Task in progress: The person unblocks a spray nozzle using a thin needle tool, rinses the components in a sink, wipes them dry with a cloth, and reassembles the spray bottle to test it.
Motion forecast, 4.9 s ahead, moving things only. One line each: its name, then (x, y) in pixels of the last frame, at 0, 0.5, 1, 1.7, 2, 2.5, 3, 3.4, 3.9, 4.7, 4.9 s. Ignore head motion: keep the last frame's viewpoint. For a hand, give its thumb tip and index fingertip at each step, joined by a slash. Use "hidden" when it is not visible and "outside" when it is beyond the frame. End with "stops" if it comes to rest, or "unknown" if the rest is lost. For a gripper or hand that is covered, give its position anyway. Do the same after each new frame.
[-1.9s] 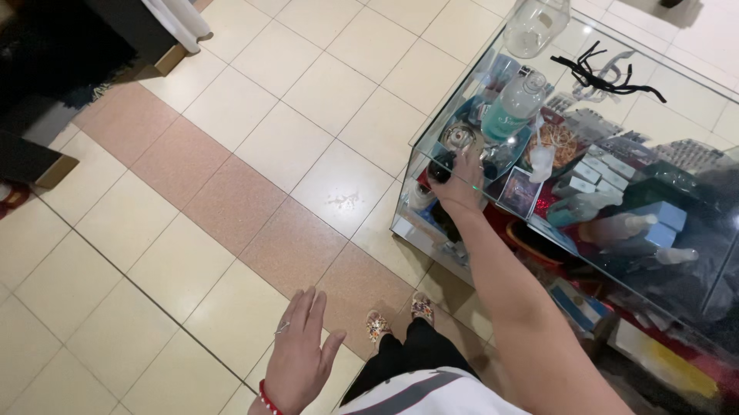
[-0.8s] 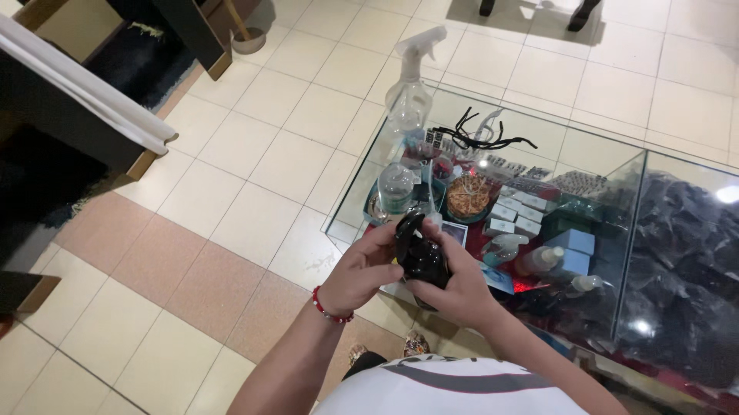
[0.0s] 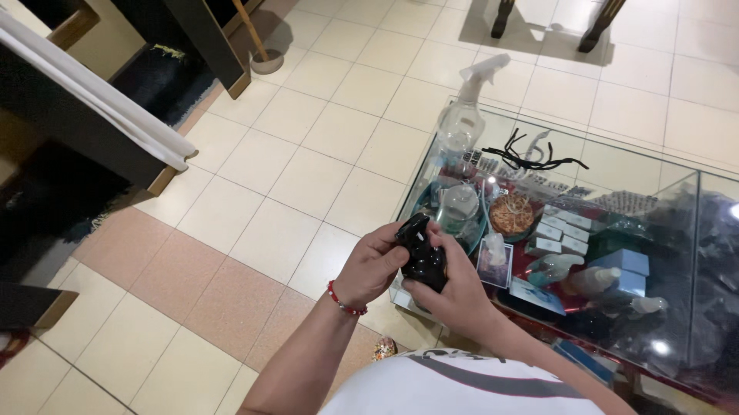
black bottle: (426, 266) (380, 257) (371, 299) (362, 294) (371, 285) (402, 322) (427, 274) (454, 284) (464, 280) (469, 257) (467, 249)
black trigger spray head with tube: (413, 231) (369, 199) (368, 242) (365, 254) (383, 247) (407, 272) (440, 230) (493, 268) (525, 257) (543, 230) (534, 218)
left hand: (412, 252)/(425, 229) (402, 302)/(396, 267) (378, 331)/(392, 316) (389, 333)/(385, 276) (393, 311)/(381, 268) (415, 337)/(419, 286) (443, 311)/(444, 265) (457, 319)/(468, 278) (468, 314)/(476, 272) (477, 291)/(470, 240) (486, 284)/(471, 234)
right hand: (404, 291)/(428, 251) (384, 260)/(387, 221) (356, 296)/(344, 255) (333, 287)/(335, 268) (360, 268)/(374, 247) (387, 314)/(386, 309) (455, 257)/(454, 222) (467, 292)/(516, 225) (496, 282)/(520, 239) (523, 247)/(540, 224) (514, 236)/(531, 213)

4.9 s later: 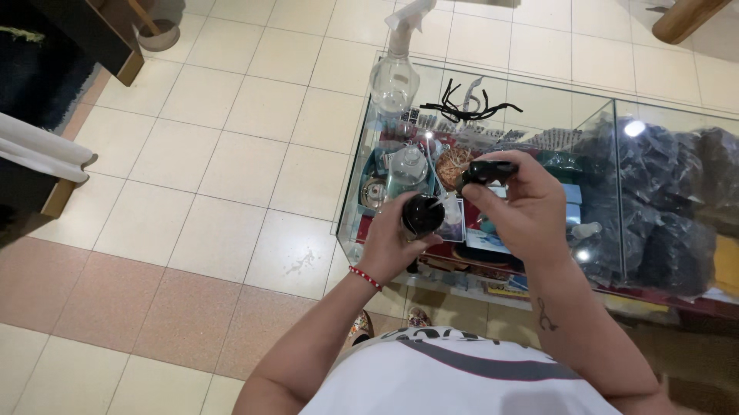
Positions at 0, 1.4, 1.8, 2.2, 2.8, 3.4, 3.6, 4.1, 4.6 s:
black trigger spray head with tube: (485, 174) (493, 146) (498, 149) (484, 169) (462, 179) (490, 164) (527, 146) (532, 172) (556, 202)
right hand: (468, 196)/(481, 170) (487, 158)/(493, 145) (482, 166)/(493, 152) (468, 192)/(487, 163) (445, 198)/(456, 172) (475, 180)/(498, 147) (526, 154)/(535, 144) (537, 172)/(541, 168) (553, 200)/(571, 198)

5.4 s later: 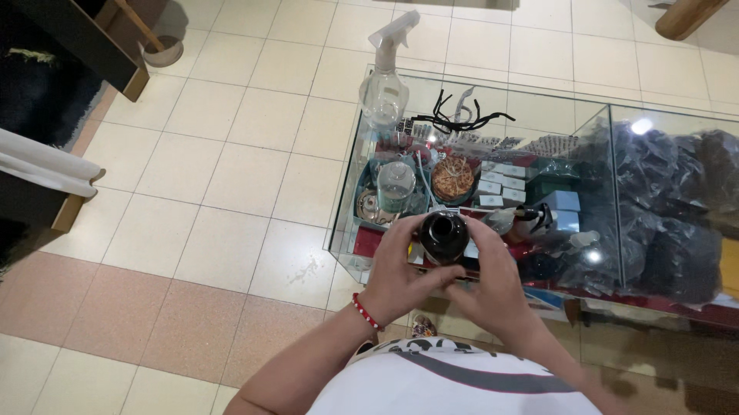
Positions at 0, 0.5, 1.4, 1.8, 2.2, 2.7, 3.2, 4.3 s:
black bottle: (443, 237) (502, 218) (513, 229) (521, 222) (520, 221) (530, 233) (505, 171) (489, 178)
clear bottle with teal liquid: (395, 186) (395, 186) (397, 188) (397, 191) (399, 197) (393, 200) (395, 193) (394, 194)
left hand: (465, 279)/(433, 221) (408, 218)/(368, 173) (412, 216)/(384, 174) (414, 216)/(389, 174) (415, 224)/(390, 181) (413, 227)/(386, 185) (411, 222)/(385, 180) (428, 255)/(417, 235)
right hand: (440, 280)/(464, 226) (479, 250)/(528, 203) (494, 256)/(529, 209) (509, 245)/(537, 206) (506, 247)/(538, 205) (510, 259)/(551, 221) (483, 198)/(514, 161) (517, 241)/(521, 214)

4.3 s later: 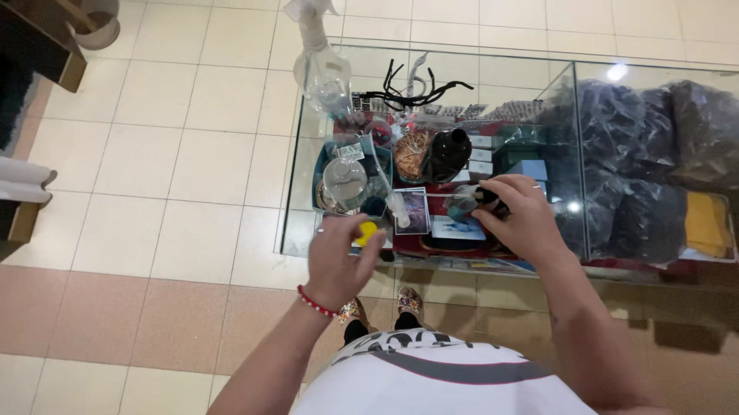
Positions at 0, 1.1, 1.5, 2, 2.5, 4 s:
black trigger spray head with tube: (490, 201) (516, 225) (515, 223) (513, 220) (503, 214) (495, 329)
white pump head with tube: (398, 209) (405, 216) (404, 214) (403, 220) (388, 213) (381, 222)
left hand: (387, 245)/(374, 225) (414, 251)/(413, 239) (413, 248)/(410, 236) (416, 248)/(402, 220) (405, 234)/(381, 204) (402, 309)/(405, 301)
right hand: (481, 218)/(484, 190) (494, 241)/(511, 208) (495, 241)/(511, 208) (495, 237)/(507, 205) (489, 231)/(500, 198) (457, 328)/(502, 320)

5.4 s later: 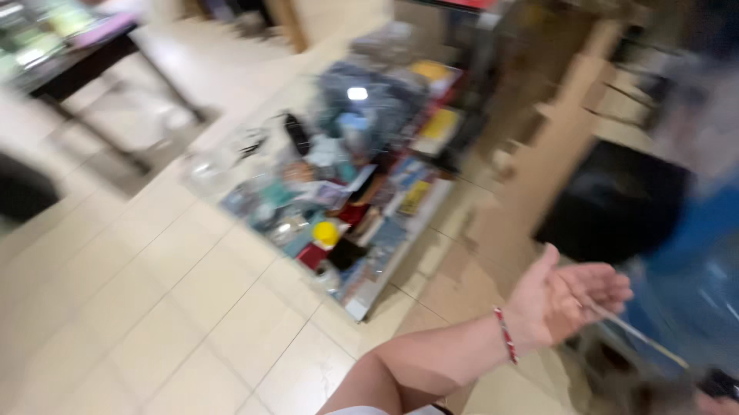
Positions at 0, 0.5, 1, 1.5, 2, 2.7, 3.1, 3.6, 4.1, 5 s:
black trigger spray head with tube: (716, 386) (714, 414) outside outside outside hidden outside outside outside outside

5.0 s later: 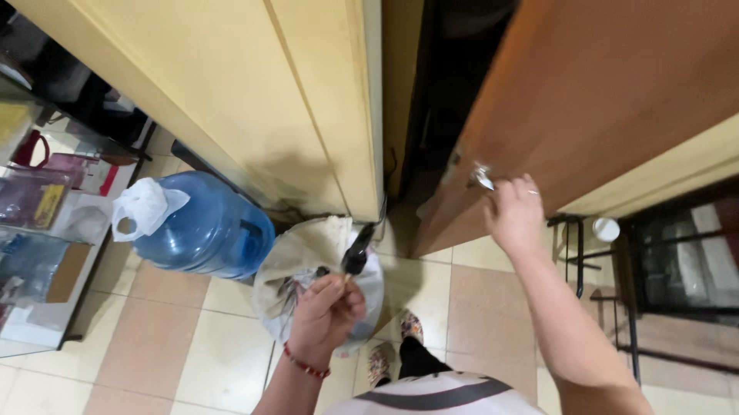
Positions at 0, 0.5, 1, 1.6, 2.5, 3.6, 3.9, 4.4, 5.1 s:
black trigger spray head with tube: (358, 250) (442, 265) (548, 205) (572, 109) outside outside outside outside outside
brown wooden door: (589, 104) (657, 243) (680, 269) stops
left hand: (344, 290)/(342, 298) (408, 303)/(408, 308) (509, 240)/(517, 251) (541, 141)/(549, 147) outside outside outside outside outside
right hand: (492, 205)/(498, 197) (633, 370)/(642, 375) outside (552, 284)/(556, 275) outside outside outside outside outside

